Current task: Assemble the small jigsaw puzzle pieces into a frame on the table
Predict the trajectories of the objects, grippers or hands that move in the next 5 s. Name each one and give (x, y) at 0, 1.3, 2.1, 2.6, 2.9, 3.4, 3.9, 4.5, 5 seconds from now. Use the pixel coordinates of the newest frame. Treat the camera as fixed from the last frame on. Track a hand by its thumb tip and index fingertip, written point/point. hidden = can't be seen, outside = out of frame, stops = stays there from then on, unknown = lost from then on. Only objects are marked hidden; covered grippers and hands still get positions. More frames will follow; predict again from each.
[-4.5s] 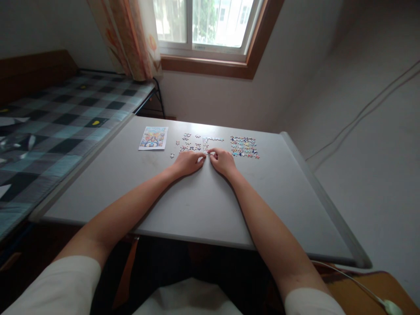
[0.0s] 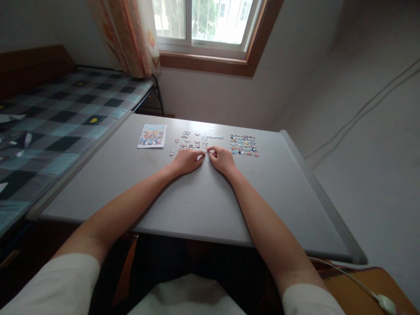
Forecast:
left hand: (203, 158)/(205, 156) (202, 158)/(205, 156) (202, 157)/(204, 157) (203, 158)/(204, 157) (203, 159)/(203, 159) (206, 160)/(202, 162) (206, 160)/(203, 161) (201, 154)/(201, 151) (178, 140)/(182, 134)

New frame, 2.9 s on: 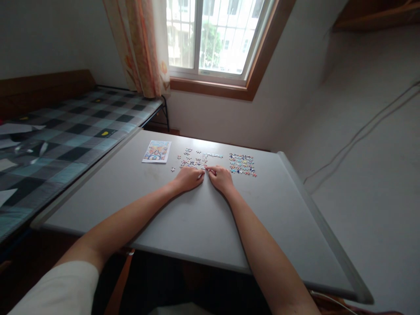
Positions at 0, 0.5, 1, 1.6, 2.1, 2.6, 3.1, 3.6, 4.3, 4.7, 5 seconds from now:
small jigsaw puzzle piece: (190, 151) (190, 151) (190, 151) (190, 151) (190, 151) (190, 151) (190, 151) (190, 151) (191, 149) (198, 141) (205, 160)
left hand: (203, 176)/(203, 176) (206, 178)/(202, 178) (206, 177)/(203, 177) (201, 171)/(201, 168) (180, 157)/(185, 151) (177, 158)/(180, 151) (174, 158)/(181, 153) (188, 149)/(190, 146) (191, 152)/(191, 151) (196, 146)/(198, 144) (205, 158)/(204, 157)

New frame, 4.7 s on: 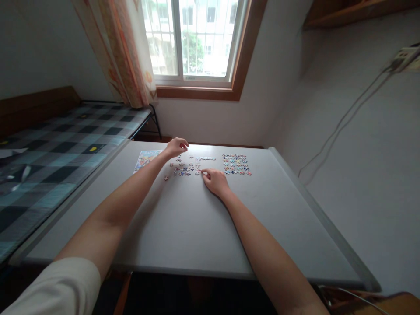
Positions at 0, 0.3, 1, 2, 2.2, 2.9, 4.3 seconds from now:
small jigsaw puzzle piece: (188, 146) (196, 165) (201, 169) (200, 168) (200, 169) (200, 170) (198, 172)
left hand: (187, 151)/(189, 149) (197, 162)/(196, 162) (201, 169)/(200, 168) (200, 169)/(199, 174) (200, 168)/(199, 174) (196, 168)/(196, 172) (190, 176)/(194, 174)

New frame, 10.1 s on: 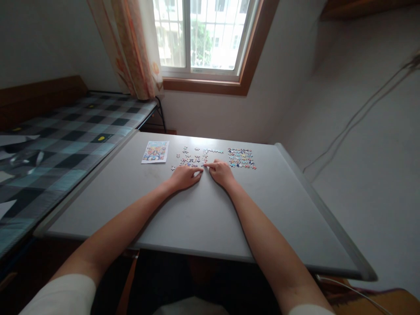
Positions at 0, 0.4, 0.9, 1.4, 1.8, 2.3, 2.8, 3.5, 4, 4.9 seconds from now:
dark blue jigsaw puzzle piece: (182, 164) (182, 164) (182, 164) (182, 164) (182, 164) (183, 164) (186, 164) (203, 168) stops
left hand: (201, 174)/(203, 171) (201, 175)/(203, 171) (201, 174)/(203, 171) (200, 174)/(203, 171) (200, 174)/(203, 171) (188, 163)/(186, 160) (189, 164)/(187, 164) (202, 168)/(201, 168) (202, 169)/(201, 167) (199, 172)/(198, 174)

